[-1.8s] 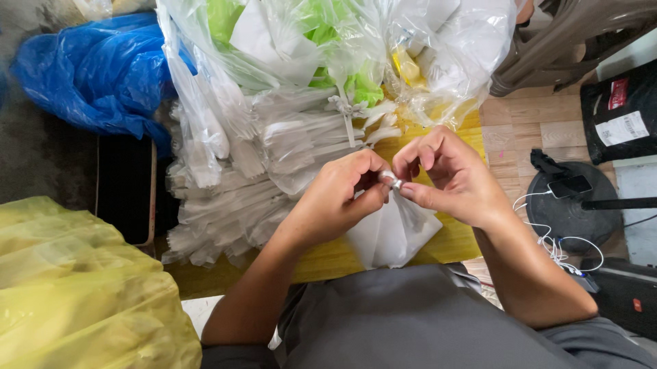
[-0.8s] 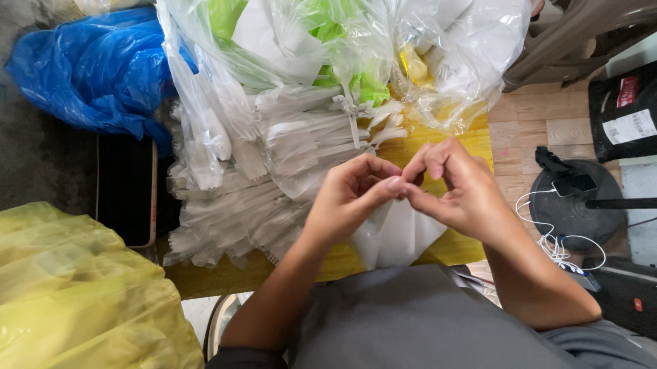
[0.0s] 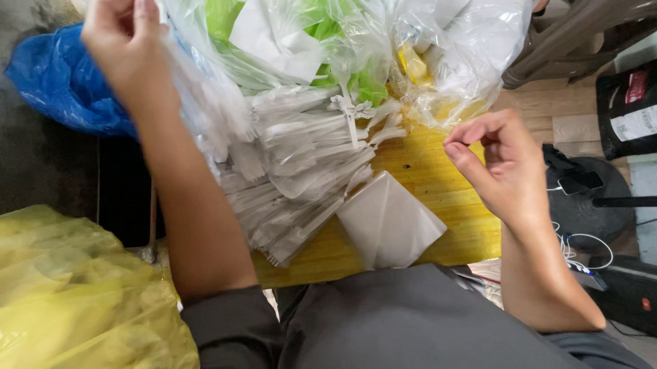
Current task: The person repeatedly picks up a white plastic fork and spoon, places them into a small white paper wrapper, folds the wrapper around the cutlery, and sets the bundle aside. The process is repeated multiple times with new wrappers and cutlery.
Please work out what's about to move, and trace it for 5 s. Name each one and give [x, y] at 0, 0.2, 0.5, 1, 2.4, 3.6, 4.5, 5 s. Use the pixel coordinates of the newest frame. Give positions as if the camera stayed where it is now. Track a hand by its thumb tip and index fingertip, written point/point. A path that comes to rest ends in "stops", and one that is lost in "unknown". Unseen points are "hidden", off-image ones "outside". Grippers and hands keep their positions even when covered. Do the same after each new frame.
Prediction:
white plastic spoon: hidden hidden hidden hidden hidden hidden [332, 74] [356, 110]
creased white paper napkin: [275, 43] [275, 43] [275, 43] [275, 43] [283, 28] [210, 60] stops
clear and green plastic bag of cutlery: [308, 46] [308, 46] [308, 46] [308, 46] [314, 32] [304, 31] stops
left hand: outside outside [319, 92]/[319, 91] [358, 116]/[338, 121] outside [328, 56]/[335, 50] [338, 73]/[330, 67] [330, 44]/[324, 38]
right hand: [452, 150]/[472, 142] [444, 144]/[447, 135] [414, 148]/[413, 139] [383, 163]/[382, 156] [408, 167]/[404, 158] [432, 161]/[428, 162] [432, 169]/[434, 166] [429, 171]/[433, 168]

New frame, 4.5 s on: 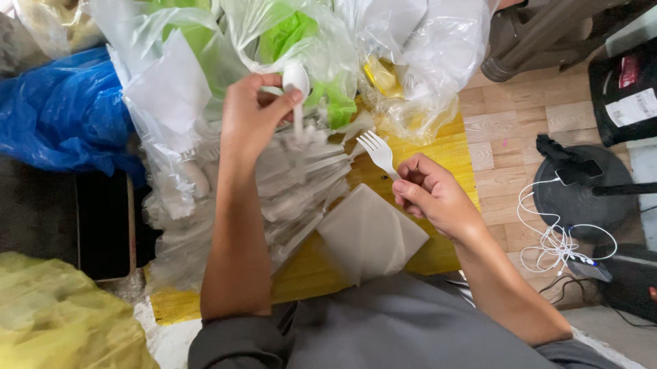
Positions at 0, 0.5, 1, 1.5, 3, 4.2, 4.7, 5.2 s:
white plastic fork: [388, 167] [387, 167] [377, 173] [378, 169] [375, 168] [422, 168] [450, 160] [415, 165]
white plastic spoon: [297, 94] [324, 124] stops
white plastic spoon: hidden hidden hidden [291, 118] [337, 175] [418, 157] [445, 148] [411, 155]
left hand: [297, 95]/[290, 89] [293, 63]/[287, 58] [323, 74]/[307, 57] [265, 167]/[263, 171] [307, 166]/[314, 143] [397, 59]/[396, 62] [391, 54]/[386, 54] [350, 169]/[358, 174]
right hand: [399, 183]/[402, 179] [397, 186]/[400, 181] [388, 190]/[391, 185] [379, 187]/[376, 188] [376, 188]/[385, 168] [429, 180]/[419, 178] [460, 170]/[452, 168] [395, 182]/[391, 169]

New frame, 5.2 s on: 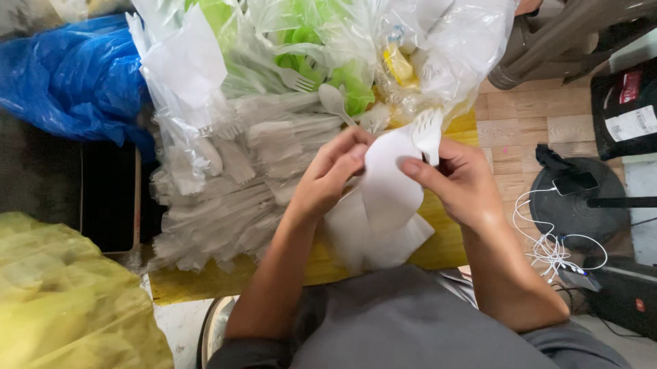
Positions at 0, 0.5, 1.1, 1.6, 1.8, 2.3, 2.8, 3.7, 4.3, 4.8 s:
white plastic fork: [432, 152] [411, 131] [391, 95] [359, 172] [343, 165] hidden hidden hidden [376, 190] hidden
white plastic spoon: [428, 141] [406, 121] [385, 87] [349, 173] [339, 166] hidden hidden hidden hidden hidden
white paper napkin: [390, 182] [342, 158] [315, 153] [329, 166] [320, 158] [320, 156] [315, 155] [348, 179] [356, 189] [386, 173]
white paper napkin: [394, 169] [364, 157] [341, 111] [281, 82] stops
left hand: [368, 151]/[375, 157] [355, 165]/[325, 124] [296, 149]/[286, 145] [323, 175]/[293, 128] [312, 160]/[289, 127] [319, 165]/[323, 153] [320, 166]/[323, 156] [338, 188]/[347, 173] [352, 188]/[349, 173] [350, 217]/[344, 209]
right hand: [411, 167]/[407, 155] [387, 151]/[388, 140] [391, 113]/[393, 109] [358, 180]/[367, 173] [345, 205]/[344, 147] [342, 170]/[356, 164] [345, 182]/[340, 161] [353, 190]/[339, 166] [362, 206]/[360, 180] [403, 191]/[404, 179]

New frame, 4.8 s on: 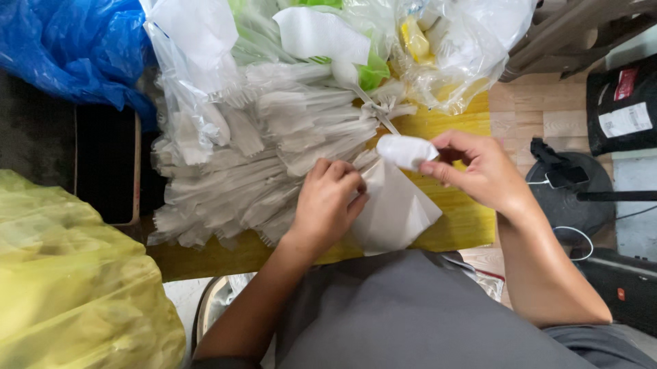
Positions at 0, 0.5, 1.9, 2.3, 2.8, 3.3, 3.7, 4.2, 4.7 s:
white paper napkin: [406, 152] [385, 180] [408, 141] [411, 127] [408, 139] [394, 147] [395, 140] [398, 119] [385, 141]
clear plastic sleeve: hidden [368, 199] [411, 225] [372, 61] [321, 74] [322, 70] [312, 65] [316, 72] [327, 67]
left hand: [366, 196]/[360, 187] [352, 198]/[354, 165] [420, 198]/[433, 159] [414, 191]/[435, 162] [392, 162]/[380, 143] [378, 155]/[365, 158] [364, 141]/[359, 137] [350, 140]/[347, 135] [389, 155]/[389, 136]
right hand: [423, 170]/[423, 158] [408, 188]/[398, 174] [424, 179]/[432, 169] [413, 152]/[415, 138] [415, 160]/[430, 152] [414, 177]/[418, 164] [435, 167]/[431, 162] [425, 152]/[437, 145] [399, 179]/[406, 166]

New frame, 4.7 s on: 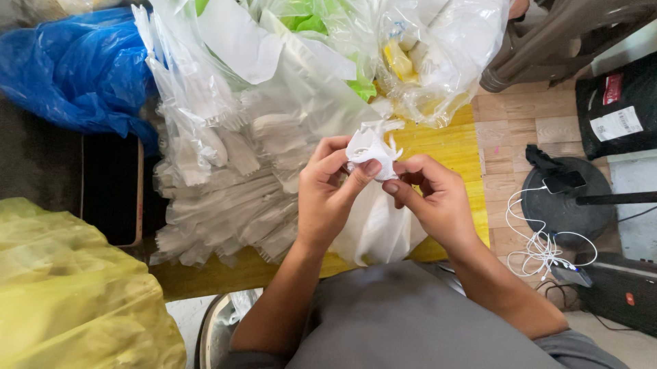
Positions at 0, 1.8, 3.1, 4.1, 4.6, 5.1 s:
white paper napkin: hidden hidden [340, 126] [345, 145] [333, 142] [347, 154]
clear plastic sleeve: [313, 87] [238, 89] [311, 71] [319, 85] [325, 84] [325, 87]
left hand: [375, 165]/[374, 147] [259, 176]/[247, 171] [345, 149]/[351, 161] [355, 168]/[352, 155] [340, 145]/[345, 152] [351, 164]/[356, 147]
right hand: [388, 187]/[394, 175] outside [371, 164]/[374, 155] [369, 154]/[367, 142] [362, 164]/[360, 149] [366, 168]/[370, 157]

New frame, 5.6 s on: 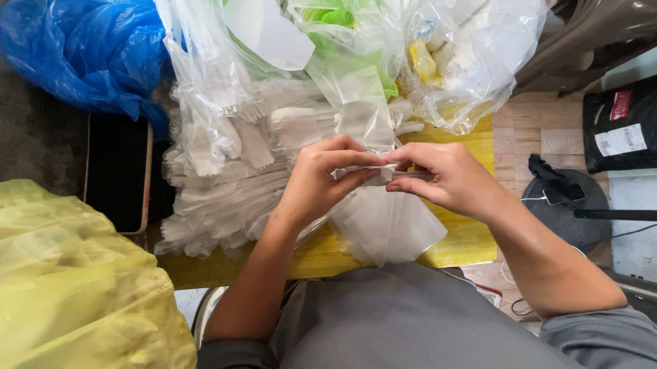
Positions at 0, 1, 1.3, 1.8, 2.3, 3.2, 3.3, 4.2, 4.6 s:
white plastic fork: [402, 175] hidden hidden [406, 194] [408, 193] hidden hidden hidden hidden
white paper napkin: [376, 172] [387, 175] [395, 131] [376, 145] [376, 144] [398, 135] [399, 131] [388, 147] [395, 136]
clear plastic sleeve: [352, 90] [358, 89] [355, 89] [312, 53] [330, 43] [372, 21] [359, 22] [349, 67] [350, 64]
left hand: [373, 173]/[380, 159] [367, 167]/[382, 149] [408, 206]/[435, 187] [321, 123]/[334, 102] unknown
right hand: [391, 189]/[383, 160] [405, 192]/[396, 181] [406, 161]/[403, 155] [398, 168]/[389, 155] [401, 161]/[392, 149] [413, 160]/[418, 145] [409, 159]/[414, 145] [404, 163]/[400, 144] [403, 158]/[409, 145]

